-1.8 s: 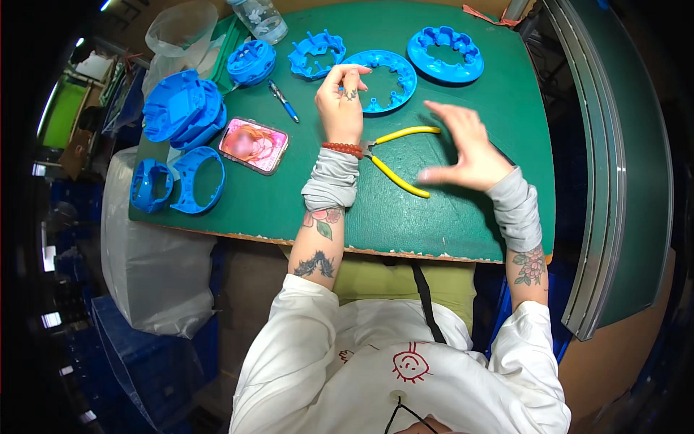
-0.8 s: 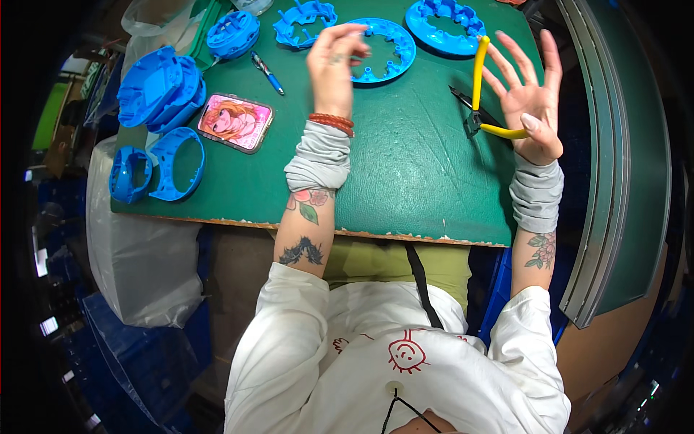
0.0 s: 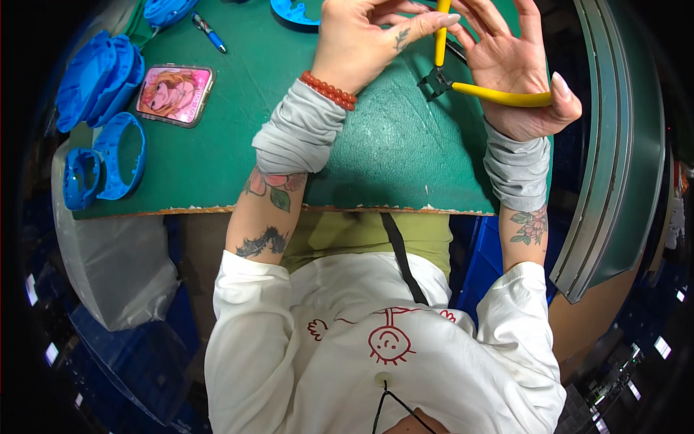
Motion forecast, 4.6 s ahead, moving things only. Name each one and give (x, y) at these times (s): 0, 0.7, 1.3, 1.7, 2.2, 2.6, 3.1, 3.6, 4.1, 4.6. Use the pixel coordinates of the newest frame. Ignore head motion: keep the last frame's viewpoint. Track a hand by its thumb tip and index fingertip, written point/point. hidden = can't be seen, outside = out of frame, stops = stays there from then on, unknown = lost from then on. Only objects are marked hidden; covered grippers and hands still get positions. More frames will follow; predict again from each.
yellow-handled cutting pliers: (455, 71) (438, 79) (442, 83) (427, 82) (434, 88) (438, 89) (438, 95) stops
left hand: (445, 20)/outside (439, 16)/outside (443, 16)/outside (423, 14)/outside (439, 14)/outside (441, 15)/outside (458, 28)/outside (468, 43)/outside (474, 54)/(495, 14) (479, 51)/(502, 9)
right hand: (558, 73)/outside (547, 100)/outside (562, 121)/outside (520, 71)/outside (562, 135)/outside (560, 128)/outside (565, 129)/outside (555, 124)/outside (566, 98)/(542, 4) (545, 83)/(520, 43)

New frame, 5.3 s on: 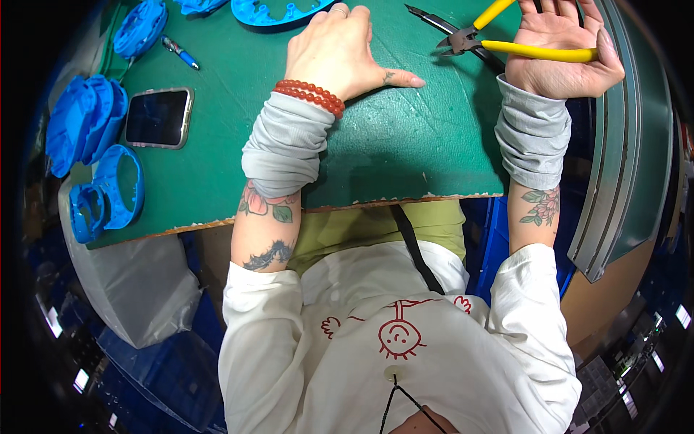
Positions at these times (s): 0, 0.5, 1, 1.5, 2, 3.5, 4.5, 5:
yellow-handled cutting pliers: (493, 35) (464, 51) (458, 52) (455, 53) (455, 52) (451, 53) (471, 40) (461, 48)
left hand: (415, 79)/(360, 40) (387, 47)/(353, 35) (384, 41)/(356, 34) stops

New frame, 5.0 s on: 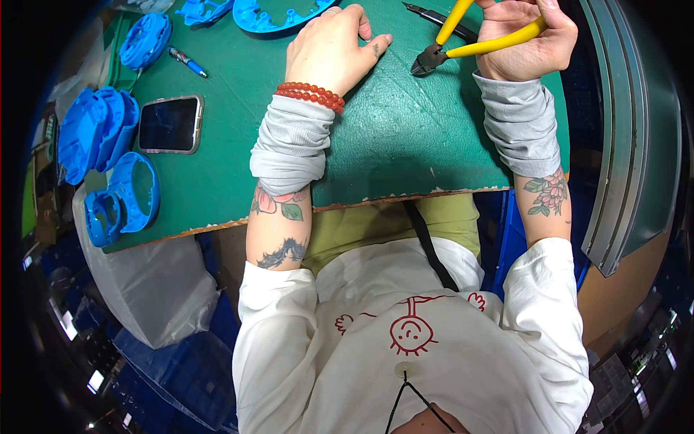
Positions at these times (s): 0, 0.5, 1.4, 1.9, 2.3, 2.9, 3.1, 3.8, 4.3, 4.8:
yellow-handled cutting pliers: (459, 41) (455, 43) (454, 46) (453, 48) (460, 33) (598, 37) (606, 35) outside (458, 41) (413, 79)
left hand: (385, 39)/(358, 34) (383, 38)/(357, 33) (385, 38)/(357, 34) (383, 41)/(356, 35) (382, 40)/(356, 34) (411, 80)/(358, 40) (409, 79)/(358, 41) (403, 83)/(357, 44) (390, 15)/(365, 9) (384, 40)/(367, 23)

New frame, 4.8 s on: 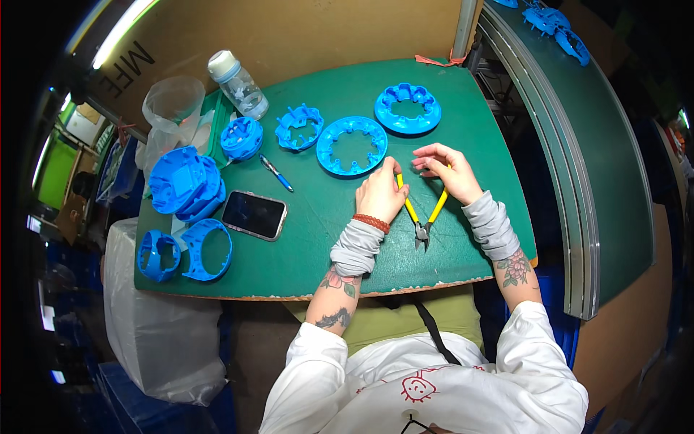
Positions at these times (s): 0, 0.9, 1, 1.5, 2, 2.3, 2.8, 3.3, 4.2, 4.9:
blue scalloped plastic ring: (408, 110) (404, 110) (404, 109) (416, 97) (422, 92) (431, 92) stops
small blue pronged plastic shell: (299, 128) (299, 128) (299, 128) (299, 128) (299, 128) (299, 128) (297, 141) (305, 146) (309, 130) (323, 125)
small blue pronged plastic shell: (540, 20) (540, 20) (540, 20) (540, 20) (540, 20) (540, 20) (549, 25) (502, 20) (299, 154) (316, 141)
left hand: (405, 188)/(395, 176) (400, 192)/(394, 183) (401, 191)/(395, 183) (396, 189)/(391, 182) (392, 182)/(387, 177) (313, 145)/(293, 130) (294, 155)/(281, 157) (301, 156)/(267, 152) (284, 144)/(279, 117) (320, 164)/(287, 115)
right hand: (426, 160)/(416, 154) (398, 139)/(433, 86) (399, 138)/(433, 86) (407, 121)/(445, 80) (426, 99)/(455, 66) (539, 58)/(554, 51) (538, 47)/(551, 38) (516, 53)/(529, 53) (353, 173)/(366, 154) (350, 173)/(362, 155)

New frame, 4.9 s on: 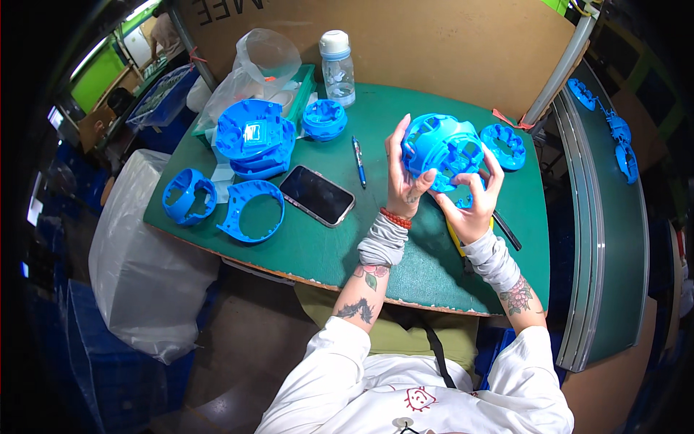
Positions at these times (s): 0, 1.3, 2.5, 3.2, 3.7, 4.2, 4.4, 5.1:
small blue pronged plastic shell: (429, 141) (438, 150) (382, 152) (405, 139) stops
small blue pronged plastic shell: (451, 155) (457, 160) (391, 144) (404, 132) stops
large blue plastic ring housing: (254, 210) (254, 210) (254, 210) (254, 210) (255, 209) (288, 251) (335, 256) (439, 283)
large blue plastic ring housing: (627, 162) (627, 162) (627, 162) (629, 183) (644, 228) (631, 230) (645, 208) (457, 321)
blue branched plastic sprue: hidden hidden (628, 143) (628, 143) (628, 143) (620, 200) (644, 232) (623, 260)
left hand: (434, 174)/(404, 118) (440, 175)/(413, 125) (376, 145)/(360, 145) (402, 144)/(374, 128) (245, 230)/(228, 235) (266, 265)/(266, 247) (316, 275)/(317, 260) (387, 229)/(420, 257)
right hand: (438, 191)/(456, 180) (481, 161)/(493, 132) (547, 156)/(549, 150) (621, 180)/(629, 178) (633, 211)/(637, 210) (636, 207)/(638, 203) (645, 211)/(645, 206) (514, 331)/(506, 334)

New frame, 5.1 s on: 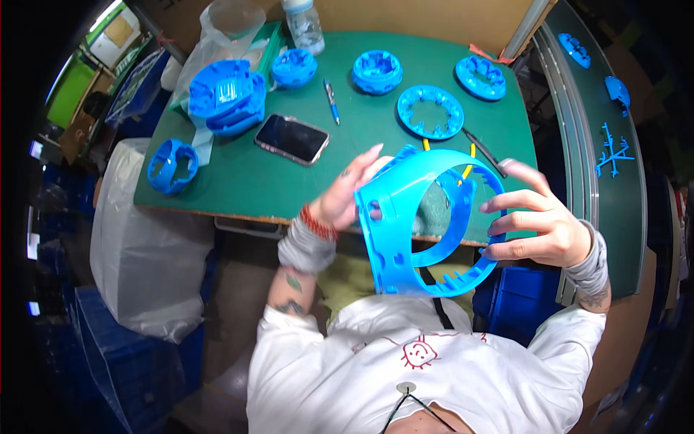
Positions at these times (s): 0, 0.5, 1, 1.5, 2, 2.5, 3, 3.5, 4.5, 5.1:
large blue plastic ring housing: (423, 206) (418, 226) (321, 169) (367, 152) (393, 155) (400, 163) (283, 165) (220, 181) (248, 157) (248, 157)
large blue plastic ring housing: (430, 224) (416, 234) (314, 161) (409, 169) (397, 165) (398, 167) (277, 159) (221, 174) (248, 153) (248, 153)
blue branched plastic sprue: (613, 153) (613, 153) (613, 153) (613, 153) (613, 153) (613, 153) (613, 153) (613, 153) (660, 213) (666, 242)
left hand: (362, 151)/(395, 175) (419, 195)/(426, 199) (284, 178)/(287, 170) (373, 212)/(322, 147) (391, 208)/(330, 141) (385, 208)/(339, 146) (257, 177)/(251, 171) (206, 191)/(212, 187) (280, 158)/(245, 156) (397, 188)/(385, 168)
right hand: (503, 249)/(494, 250) (489, 258)/(467, 250) (509, 183)/(498, 148) (458, 158)/(453, 105) (457, 160)/(450, 108) (451, 158)/(441, 106) (496, 150)/(504, 104) (572, 177)/(583, 153) (595, 236)/(602, 227) (665, 294)/(667, 290)

